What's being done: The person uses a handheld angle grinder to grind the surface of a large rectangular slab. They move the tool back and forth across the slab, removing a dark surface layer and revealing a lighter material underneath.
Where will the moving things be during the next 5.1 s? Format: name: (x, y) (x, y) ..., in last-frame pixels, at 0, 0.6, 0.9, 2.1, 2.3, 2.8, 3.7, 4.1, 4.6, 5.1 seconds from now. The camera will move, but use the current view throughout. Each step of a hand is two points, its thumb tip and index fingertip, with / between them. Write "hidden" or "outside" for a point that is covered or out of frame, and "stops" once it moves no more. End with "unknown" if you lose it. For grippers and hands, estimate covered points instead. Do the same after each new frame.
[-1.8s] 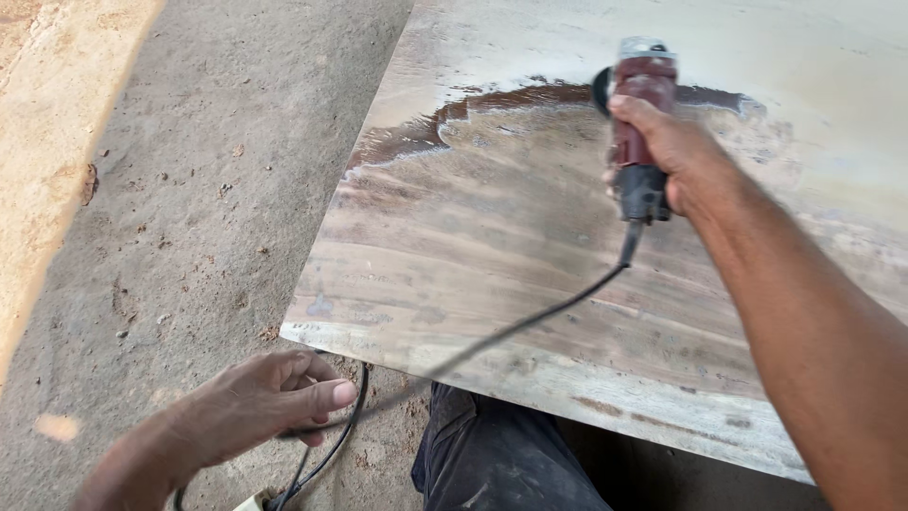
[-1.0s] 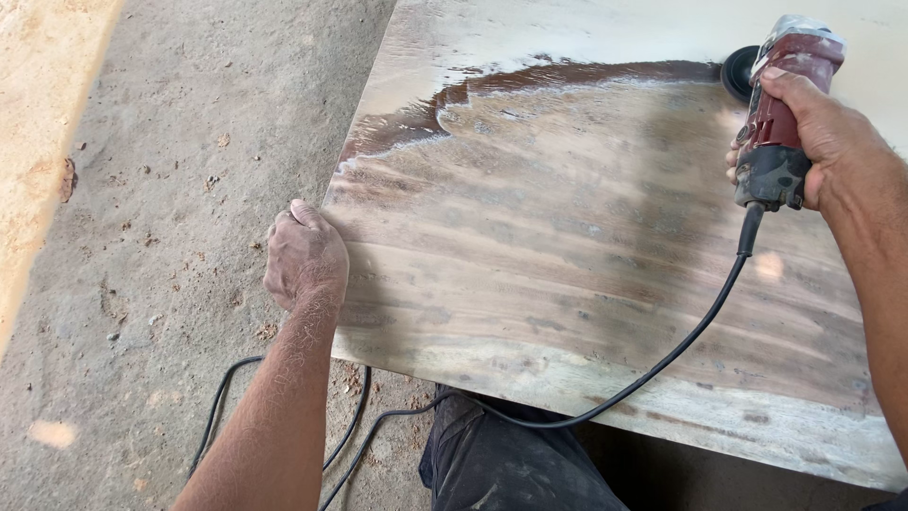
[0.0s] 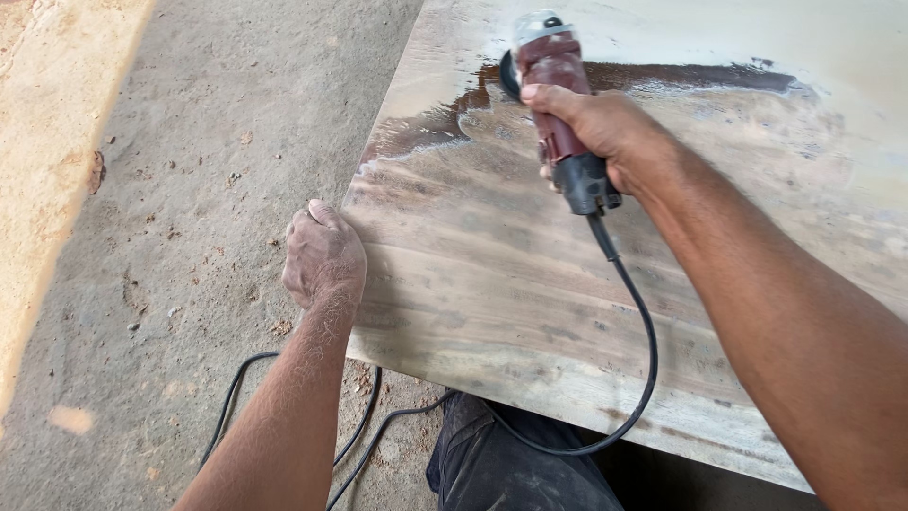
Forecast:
maroon corded angle grinder: (562, 114) (848, 124) (796, 115) (778, 109) (744, 116) (566, 121) (804, 107) (597, 89) (792, 103) (830, 111)
right hand: (530, 100)/(550, 125) (826, 85)/(821, 110) (775, 81)/(778, 108) (753, 77)/(759, 110) (719, 87)/(724, 119) (535, 109)/(555, 136) (781, 74)/(791, 94) (564, 80)/(587, 103) (764, 70)/(773, 94) (806, 69)/(804, 97)

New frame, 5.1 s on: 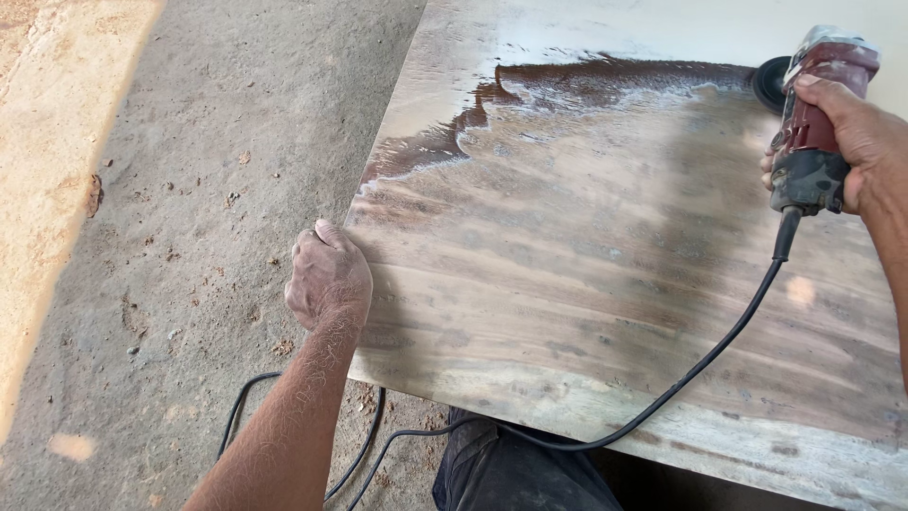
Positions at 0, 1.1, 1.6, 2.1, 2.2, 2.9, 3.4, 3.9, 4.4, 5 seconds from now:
maroon corded angle grinder: (820, 119) (575, 110) (864, 124) (779, 106) (733, 103) (746, 117) (735, 125) (630, 121) (815, 128) (873, 143)
right hand: (795, 80)/(794, 105) (545, 97)/(565, 122) (836, 72)/(825, 104) (756, 77)/(761, 97) (706, 76)/(718, 103) (716, 90)/(723, 119) (710, 94)/(709, 130) (603, 100)/(613, 129) (787, 97)/(797, 120) (846, 95)/(829, 126)

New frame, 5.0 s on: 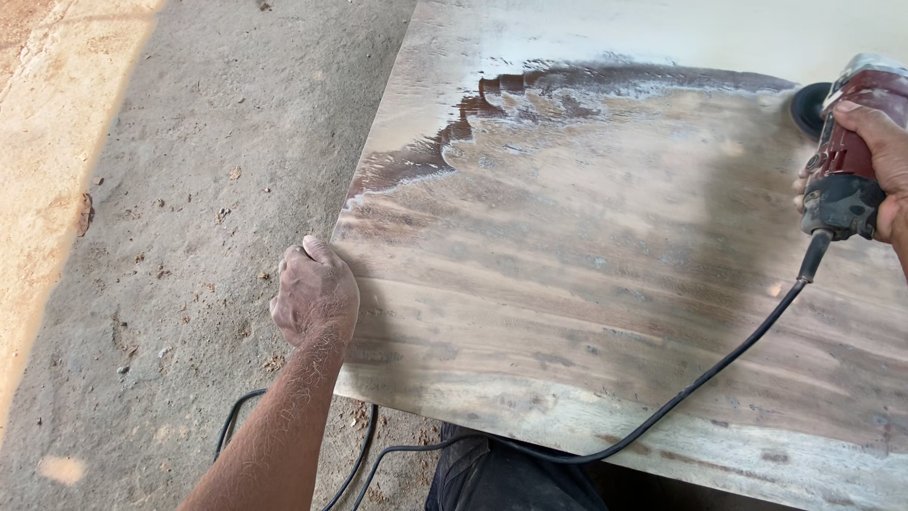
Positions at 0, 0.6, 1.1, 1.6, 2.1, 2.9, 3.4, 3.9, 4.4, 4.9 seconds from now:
maroon corded angle grinder: (856, 146) (847, 142) (843, 136) (875, 140) (864, 131) (869, 136) (861, 121) (683, 109) (868, 134) (850, 116)
right hand: (826, 100)/(812, 131) (803, 106)/(800, 127) (811, 96)/(805, 123) (819, 102)/(815, 119) (821, 83)/(812, 103) (822, 104)/(819, 122) (817, 82)/(810, 106) (657, 91)/(675, 115) (807, 82)/(806, 99) (804, 69)/(797, 90)

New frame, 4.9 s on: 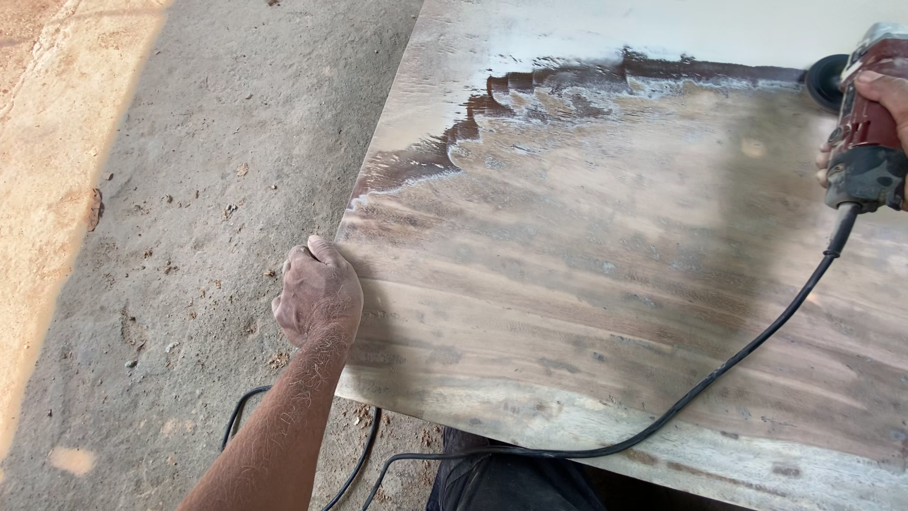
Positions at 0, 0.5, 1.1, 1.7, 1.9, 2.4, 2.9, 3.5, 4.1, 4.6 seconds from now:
maroon corded angle grinder: (874, 116) (811, 112) (692, 114) (722, 119) (707, 120) (647, 126) (662, 140) (643, 134) (578, 133) (719, 103)
right hand: (826, 68)/(817, 88) (785, 76)/(783, 102) (664, 90)/(676, 116) (693, 92)/(702, 121) (679, 94)/(689, 123) (616, 110)/(629, 135) (637, 121)/(648, 150) (616, 112)/(628, 141) (547, 121)/(564, 139) (694, 70)/(702, 99)

